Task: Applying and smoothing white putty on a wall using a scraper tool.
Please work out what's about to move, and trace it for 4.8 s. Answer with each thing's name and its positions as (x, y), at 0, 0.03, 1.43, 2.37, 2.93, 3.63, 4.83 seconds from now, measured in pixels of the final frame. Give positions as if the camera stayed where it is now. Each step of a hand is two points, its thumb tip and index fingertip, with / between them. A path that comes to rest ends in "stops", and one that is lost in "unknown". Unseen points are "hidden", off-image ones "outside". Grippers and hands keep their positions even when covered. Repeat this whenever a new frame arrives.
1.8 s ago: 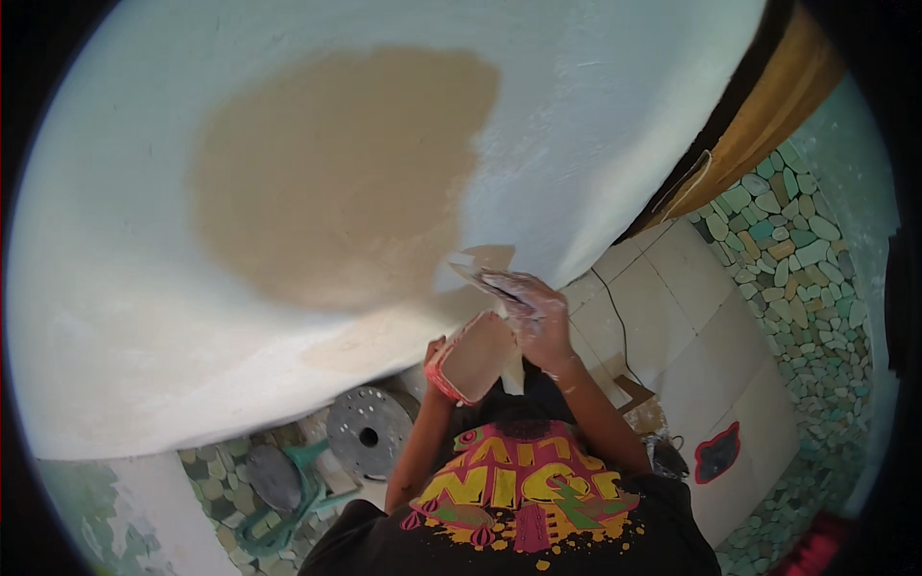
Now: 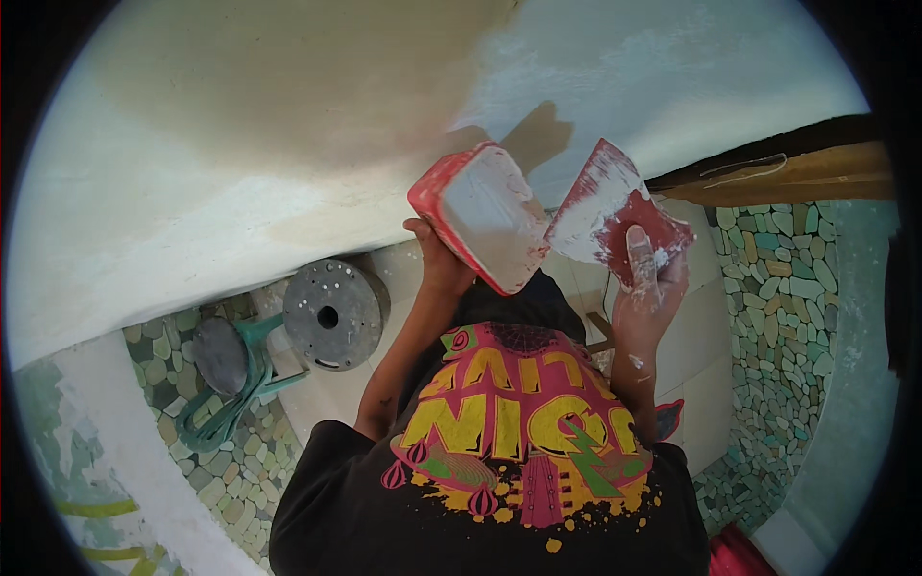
red putty-covered scraper: (612, 216) (610, 217) (522, 223) (518, 209) (604, 206) (641, 69) (635, 98)
left hand: (400, 221)/(457, 175) (398, 222)/(457, 175) (424, 212)/(480, 180) (433, 208)/(488, 176) (409, 198)/(460, 164) (405, 208)/(445, 182) (415, 196)/(459, 175)
right hand: (631, 230)/(639, 212) (622, 234)/(632, 214) (534, 235)/(522, 199) (532, 219)/(518, 183) (610, 221)/(611, 197) (631, 97)/(645, 62) (632, 129)/(640, 89)

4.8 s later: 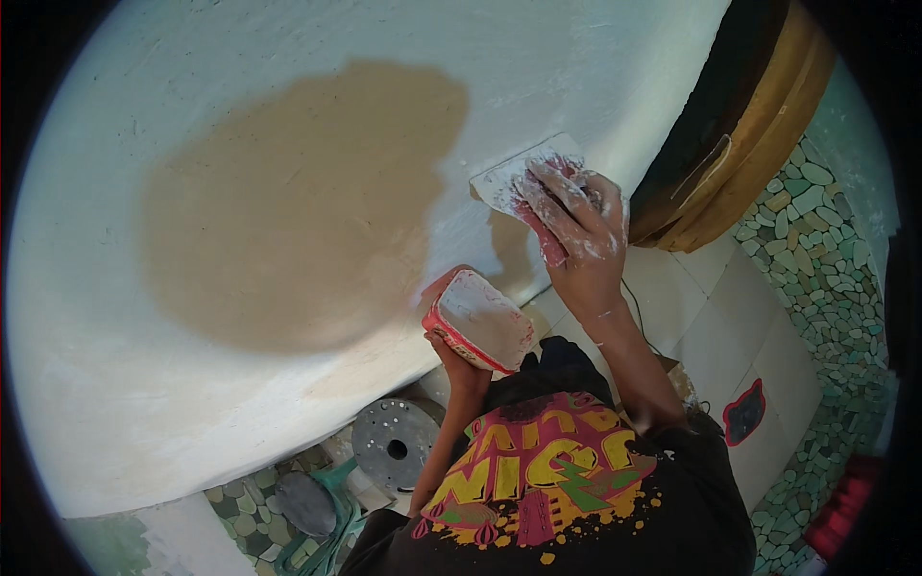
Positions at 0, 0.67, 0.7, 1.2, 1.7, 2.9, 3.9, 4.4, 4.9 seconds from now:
red putty-covered scraper: (530, 187) (527, 139) (526, 134) (519, 130) (516, 155) (488, 185) (577, 200) (569, 192) (638, 98)
right hand: (544, 213)/(527, 179) (555, 175)/(533, 130) (552, 173)/(530, 129) (528, 170)/(513, 128) (529, 189)/(513, 148) (507, 223)/(482, 182) (580, 218)/(578, 195) (568, 211)/(569, 181) (637, 130)/(640, 90)

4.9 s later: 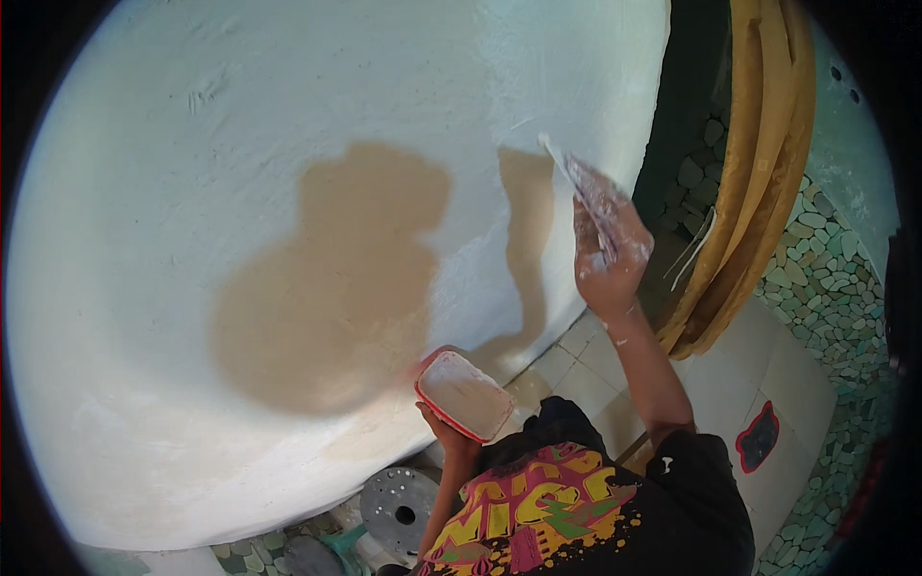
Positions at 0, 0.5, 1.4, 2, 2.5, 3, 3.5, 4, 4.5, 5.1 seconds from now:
red plastic putty tub: (464, 396) (468, 388) (472, 389) (476, 390) (479, 389) (479, 398) stops
red putty-covered scraper: (573, 180) (507, 77) (485, 141) (467, 131) (470, 112) (498, 200) (467, 145) (530, 67) (521, 33) (524, 66)
left hand: (417, 401)/(438, 369) (421, 390)/(439, 359) (429, 387)/(448, 358) (435, 388)/(458, 358) (440, 385)/(461, 359) (435, 393)/(462, 368) stops
right hand: (579, 210)/(572, 174) (520, 105)/(501, 61) (490, 169)/(472, 137) (483, 161)/(457, 132) (490, 141)/(460, 112) (497, 218)/(486, 196) (467, 166)/(453, 128) (537, 105)/(504, 70) (547, 79)/(501, 46) (551, 91)/(512, 70)

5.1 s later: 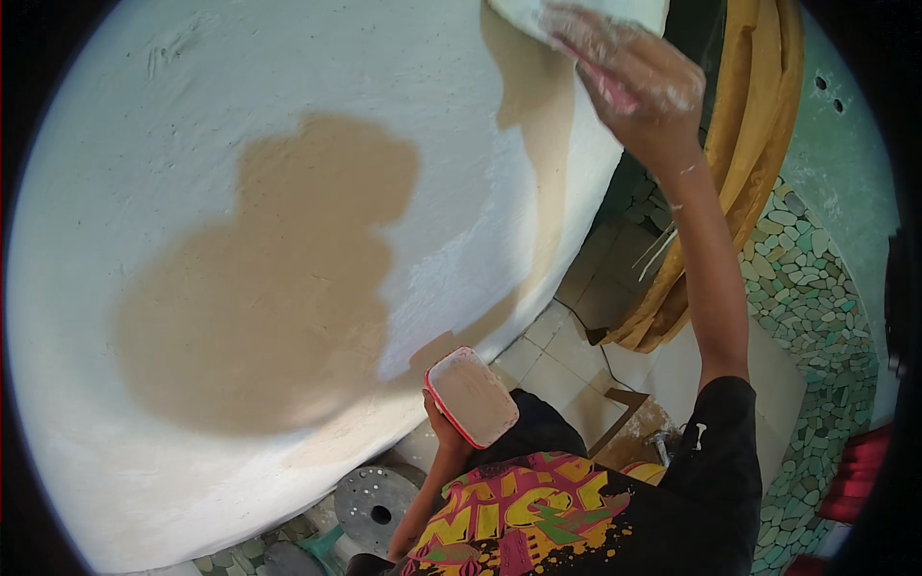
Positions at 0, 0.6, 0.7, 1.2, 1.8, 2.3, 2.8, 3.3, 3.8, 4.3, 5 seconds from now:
red plastic putty tub: (471, 397) (464, 397) (463, 396) (464, 399) (461, 395) (465, 394) (467, 393) (465, 396) (487, 417) (487, 390) (498, 375)
red putty-covered scraper: (569, 36) (576, 156) (552, 141) (486, 219) (523, 214) (552, 214) (476, 280) (416, 333) (403, 350) (451, 270) (545, 142)
left hand: (424, 389)/(452, 363) (418, 392)/(444, 365) (417, 392)/(444, 366) (417, 390)/(449, 366) (419, 387)/(449, 363) (420, 387)/(452, 361) (417, 393)/(450, 364) (417, 399)/(450, 367) (442, 390)/(469, 365) (442, 385)/(473, 358) (454, 372)/(484, 348)
right hand: (588, 65)/(561, 37) (572, 186)/(565, 147) (551, 172)/(547, 128) (502, 246)/(486, 200) (531, 251)/(507, 199) (569, 244)/(529, 197) (500, 299)/(472, 265) (449, 355)/(399, 338) (427, 381)/(385, 367) (476, 302)/(436, 279) (553, 176)/(530, 146)

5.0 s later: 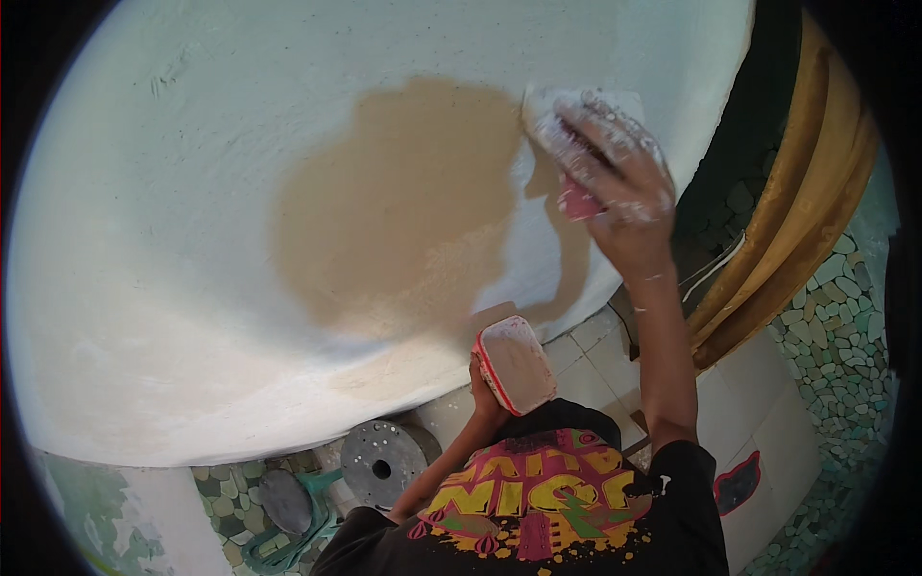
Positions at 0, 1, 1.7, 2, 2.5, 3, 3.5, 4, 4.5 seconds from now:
red putty-covered scraper: (576, 141) (572, 138) (619, 178) (578, 165) (532, 185) (517, 200) (570, 214) (542, 227) (558, 194)
right hand: (583, 178)/(556, 143) (569, 194)/(551, 150) (644, 198)/(638, 174) (548, 209)/(562, 165) (499, 217)/(508, 178) (507, 236)/(498, 197) (559, 247)/(559, 211) (562, 254)/(546, 214) (569, 228)/(566, 185)

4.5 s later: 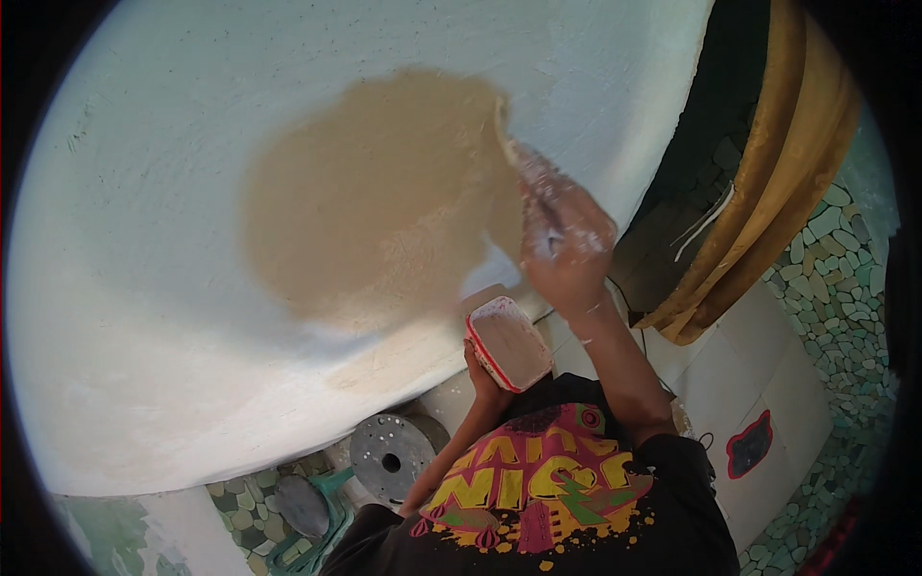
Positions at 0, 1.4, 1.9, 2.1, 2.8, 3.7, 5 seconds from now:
red putty-covered scraper: (519, 161) (544, 161) (526, 135) (473, 197) (573, 179) (498, 191) (553, 154)
right hand: (537, 197)/(525, 149) (548, 205)/(535, 148) (528, 179)/(525, 121) (491, 230)/(478, 179) (558, 194)/(542, 147) (520, 225)/(499, 168) (557, 182)/(544, 143)

